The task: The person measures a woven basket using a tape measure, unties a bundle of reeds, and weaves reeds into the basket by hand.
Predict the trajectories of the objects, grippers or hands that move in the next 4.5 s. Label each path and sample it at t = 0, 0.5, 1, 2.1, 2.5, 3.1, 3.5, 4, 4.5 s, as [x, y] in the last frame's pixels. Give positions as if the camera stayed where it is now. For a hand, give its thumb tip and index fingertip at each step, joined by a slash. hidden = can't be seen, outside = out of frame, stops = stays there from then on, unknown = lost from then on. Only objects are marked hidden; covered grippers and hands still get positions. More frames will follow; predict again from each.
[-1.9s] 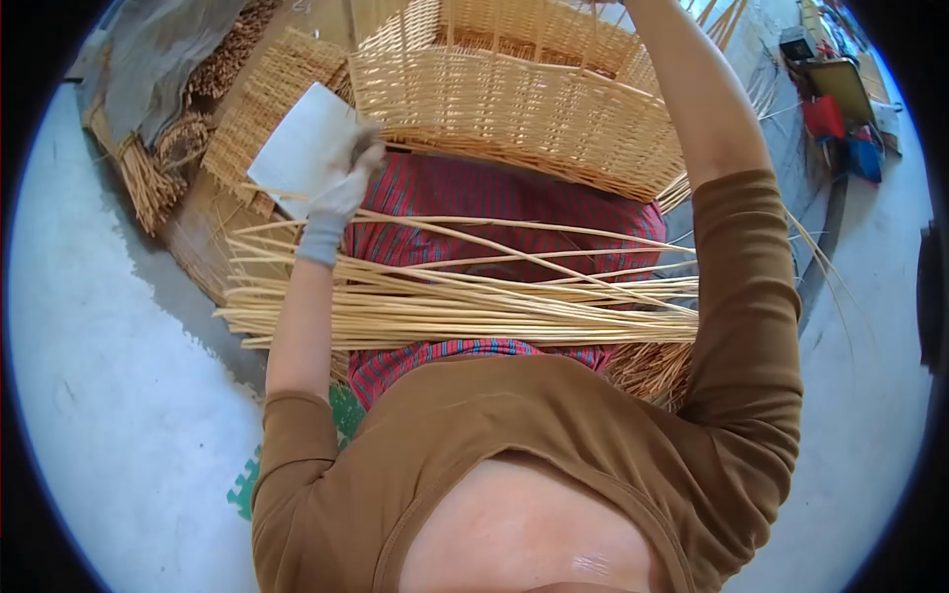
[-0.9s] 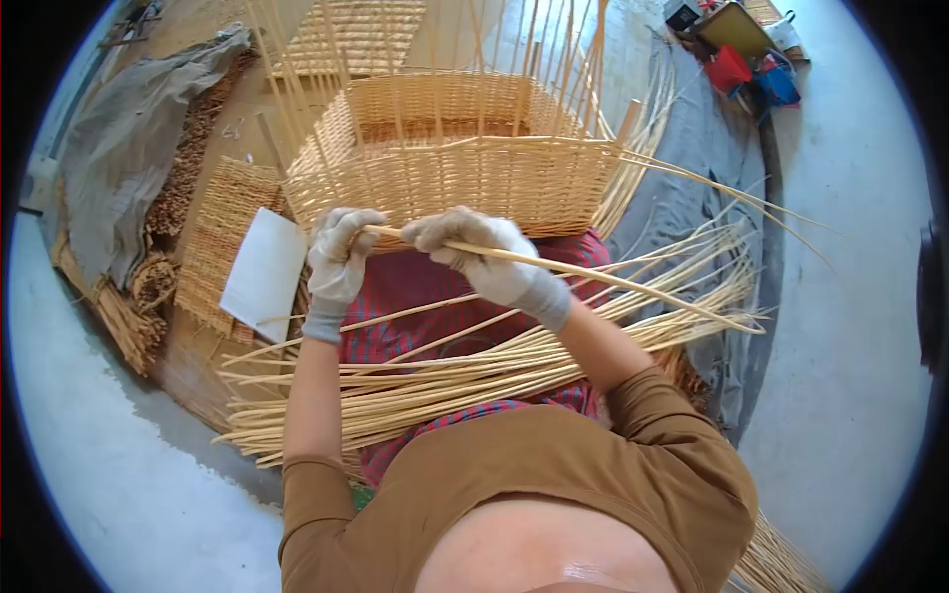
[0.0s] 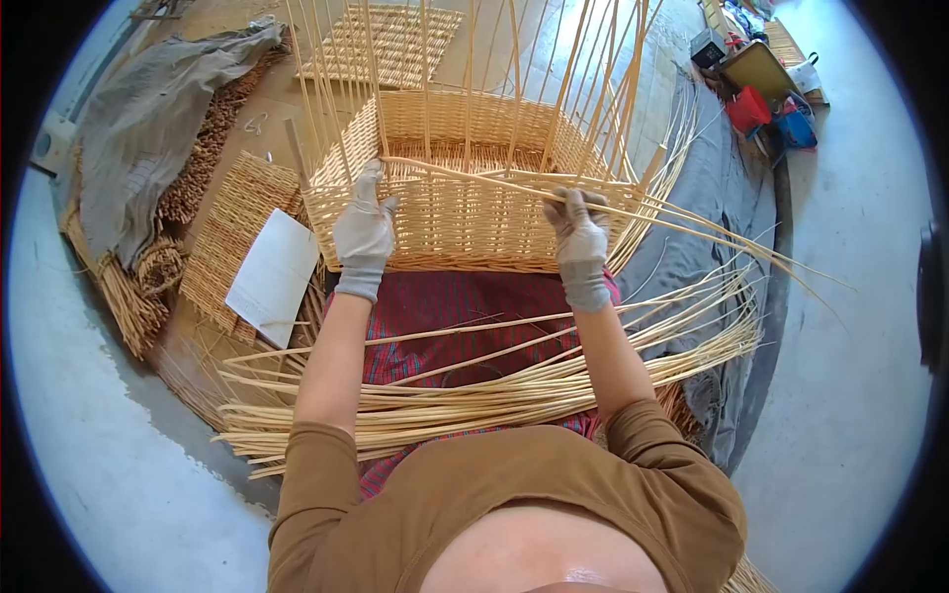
rectangular woven basket: [472, 181] [476, 182] [476, 176] [493, 183] [503, 183] [525, 189] [521, 192] [501, 197] [473, 210]
long thin reed: [593, 205] [603, 203] [491, 24] [566, 38] [680, 192] [708, 192] [622, 67] [730, 191] hidden
left hand: [392, 201]/[375, 162] [406, 171]/[396, 158] [448, 165]/[438, 181] [522, 157]/[510, 173] [534, 143]/[517, 146] [592, 157]/[567, 159] [593, 158]/[575, 175] [579, 167]/[561, 136] [393, 327]/[399, 320]
right hand: [581, 194]/[585, 190] [561, 196]/[562, 194] [467, 68]/[477, 35] [564, 86]/[571, 63] [632, 181]/[639, 173] [666, 187]/[672, 186] [610, 66]/[630, 39] [680, 205]/[679, 203] [508, 311]/[484, 293]

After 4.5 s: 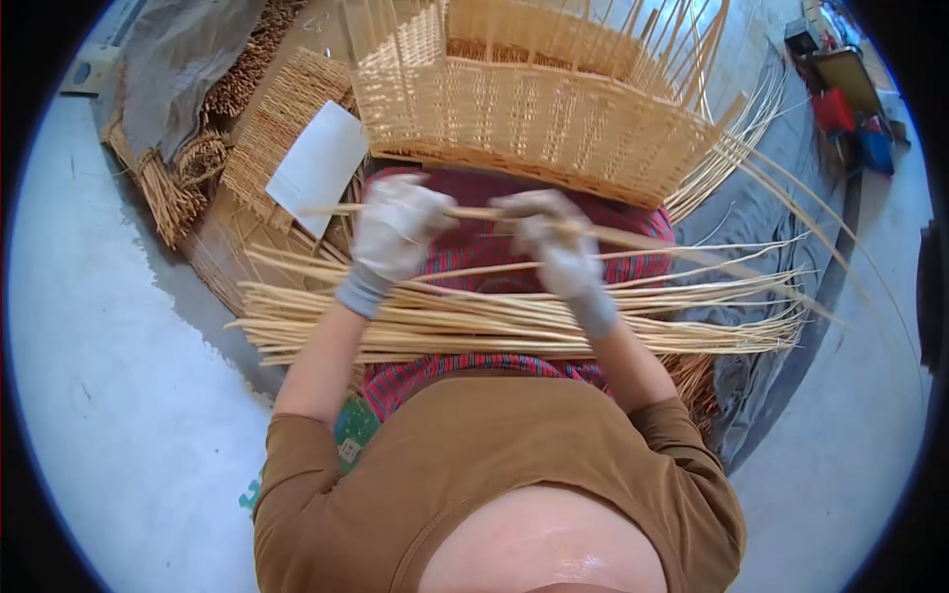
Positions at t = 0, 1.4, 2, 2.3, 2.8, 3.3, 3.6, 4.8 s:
rectangular woven basket: [534, 96] [510, 60] [518, 67] [547, 80] [555, 73] [552, 66] [558, 68] [596, 84]
long thin reed: [571, 230] [656, 24] [696, 60] [682, 51] [745, 90] outside outside [805, 167]
left hand: [426, 213]/[435, 206] [477, 60]/[467, 66] [480, 48]/[469, 63] [498, 43]/[467, 64] [551, 46]/[542, 70] [556, 62]/[543, 73] [558, 62]/[542, 74] [621, 48]/[607, 41]
right hand: [556, 212]/[533, 190] [574, 36]/[579, 28] [636, 53]/[591, 53] [617, 60]/[579, 60] [662, 70]/[668, 67] outside outside [742, 128]/[741, 125]

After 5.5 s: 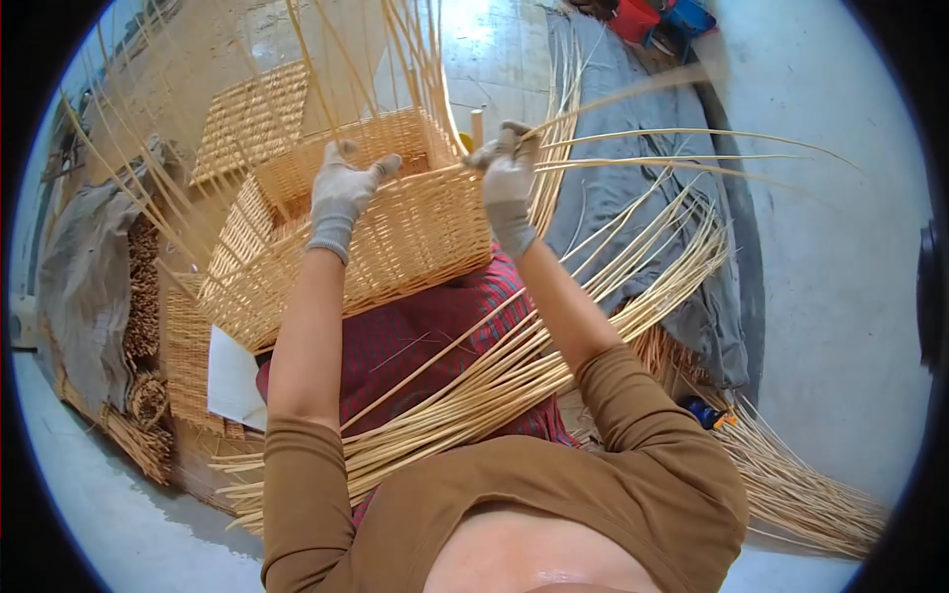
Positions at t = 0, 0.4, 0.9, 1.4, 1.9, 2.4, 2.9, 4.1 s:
rectangular woven basket: [348, 219] [349, 219] [332, 232] [293, 267] [306, 233] [302, 237] [305, 234] [322, 233]
long thin reed: [556, 122] [561, 121] [523, 112] stops
long thin reed: [437, 357] [437, 357] [460, 341] [375, 316] [338, 230] [349, 205] [378, 172] [391, 165]
left hand: [393, 162]/[357, 158] [444, 160]/[442, 166] [426, 221]/[418, 201] [255, 394]/[259, 381] [197, 296]/[194, 282] [200, 306]/[188, 295] [230, 270]/[235, 277] [214, 243]/[211, 244]
right hand: [499, 134]/[494, 129] [521, 122]/[530, 121] [435, 313]/[426, 289] [386, 336]/[382, 322] [340, 229]/[345, 217] [329, 205]/[332, 202] [323, 195]/[330, 192] [348, 184]/[350, 181]

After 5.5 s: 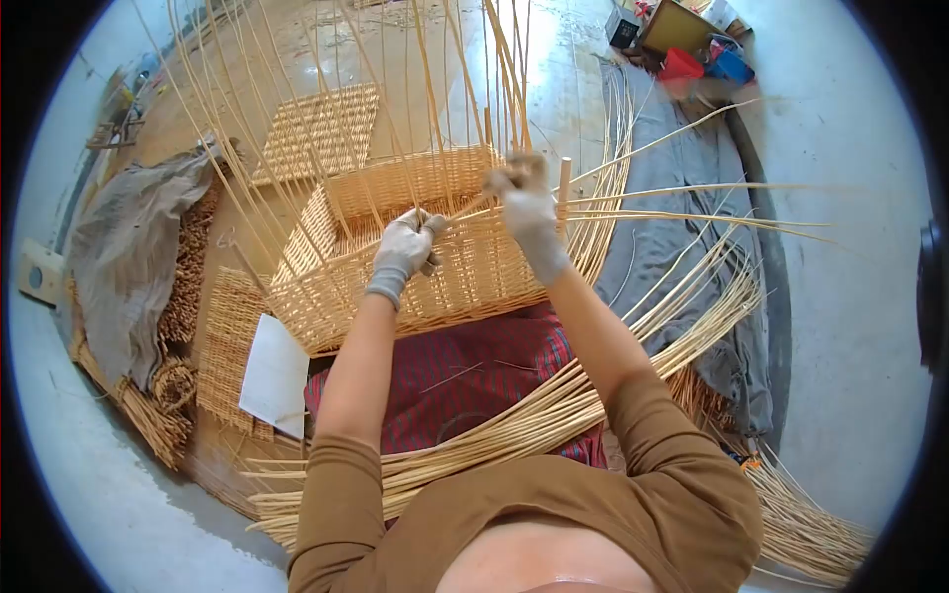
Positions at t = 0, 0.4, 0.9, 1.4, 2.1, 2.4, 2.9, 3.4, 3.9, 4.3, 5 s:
long thin reed: [526, 166] [607, 196] [591, 199] [613, 180] [624, 168] [633, 165] [628, 178] [628, 178] [628, 178] hidden hidden
long thin reed: hidden hidden hidden hidden hidden hidden hidden hidden hidden [401, 461] [370, 460]
left hand: [441, 214]/[437, 224] [430, 202]/[431, 224] [443, 210]/[434, 228] [433, 164]/[414, 160] [515, 193]/[504, 200] [533, 174]/[507, 194] [492, 228]/[490, 187] [445, 248]/[443, 204] [419, 248]/[418, 217] [316, 418]/[314, 402] [233, 346]/[211, 332]
right hand: [489, 174]/[503, 157] [490, 224]/[489, 191] [538, 183]/[534, 172] [562, 180]/[570, 177] [604, 154]/[612, 147] [618, 169]/[618, 166] [510, 222]/[523, 182] [492, 228]/[507, 186] [426, 233]/[449, 212] [400, 438]/[388, 431] [265, 433]/[248, 405]

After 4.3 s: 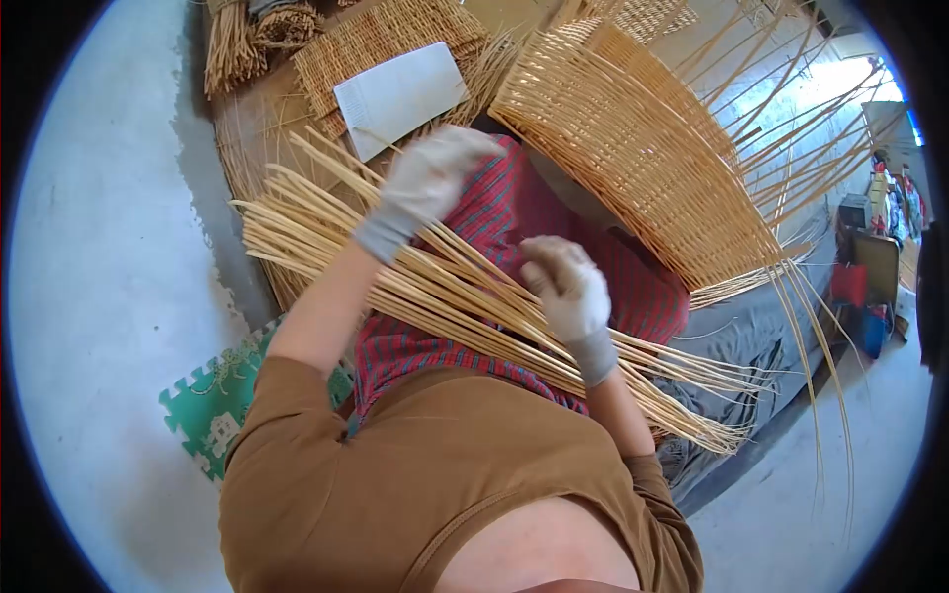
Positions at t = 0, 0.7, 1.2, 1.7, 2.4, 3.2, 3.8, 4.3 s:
long thin reed: [512, 285] [528, 263] [547, 261] [568, 244] [750, 188] [774, 169] [754, 145] [791, 193]
left hand: [476, 164]/[497, 150] [473, 24]/outside [537, 22]/[544, 11] outside/[565, 7] [568, 35]/[562, 29] [601, 37]/[561, 19] [641, 81]/[627, 69] [649, 81]/[632, 68]
right hand: [535, 266]/[534, 248] [459, 120]/[462, 78] [499, 65]/[501, 48] [507, 104]/[518, 105] [647, 89]/[658, 95] [679, 90]/[680, 87] [722, 111]/[742, 105] [740, 150]/[748, 148]

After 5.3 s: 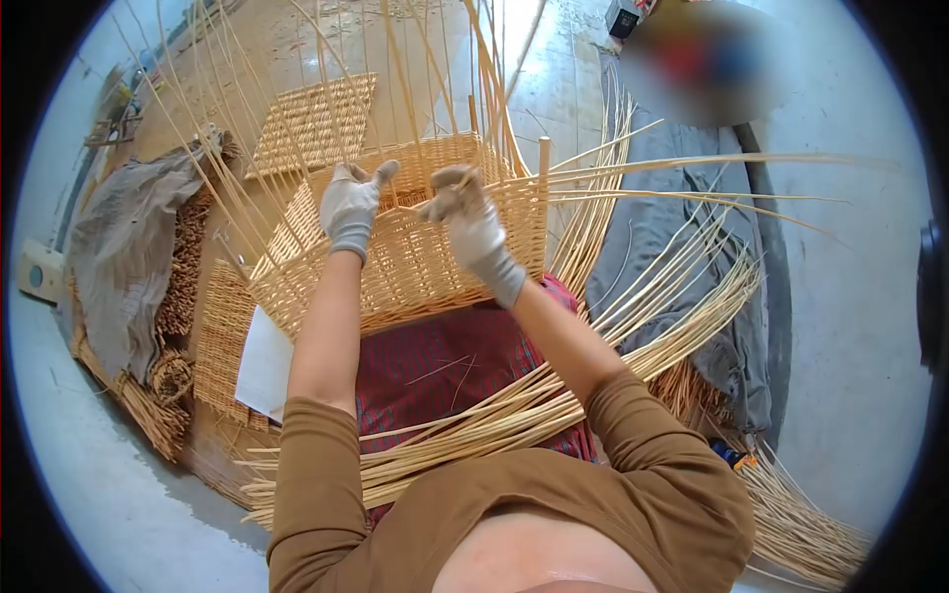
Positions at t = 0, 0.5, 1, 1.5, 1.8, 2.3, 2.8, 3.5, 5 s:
rectangular woven basket: [400, 230] [399, 235] [415, 230] [416, 228] [430, 231] [447, 223] [421, 223] [403, 225] [395, 243]
long thin reed: [526, 179] [432, 57] [560, 162] [564, 91] [596, 148] [613, 155] [596, 183] hidden hidden
left hand: [391, 167]/[357, 179] [439, 183]/[435, 201] [457, 156]/[417, 145] [501, 165]/[490, 175] [515, 196]/[506, 187] [527, 206]/[542, 154] [396, 160]/[405, 164] [220, 268]/[208, 269] [216, 254]/[231, 241]
right hand: [469, 171]/[466, 161] [448, 105]/[449, 66] [538, 170]/[542, 159] [561, 77]/[564, 58] [619, 125]/[621, 115] [620, 143]/[618, 130] [518, 173]/[535, 156] [480, 220]/[498, 201] [560, 225]/[566, 214]

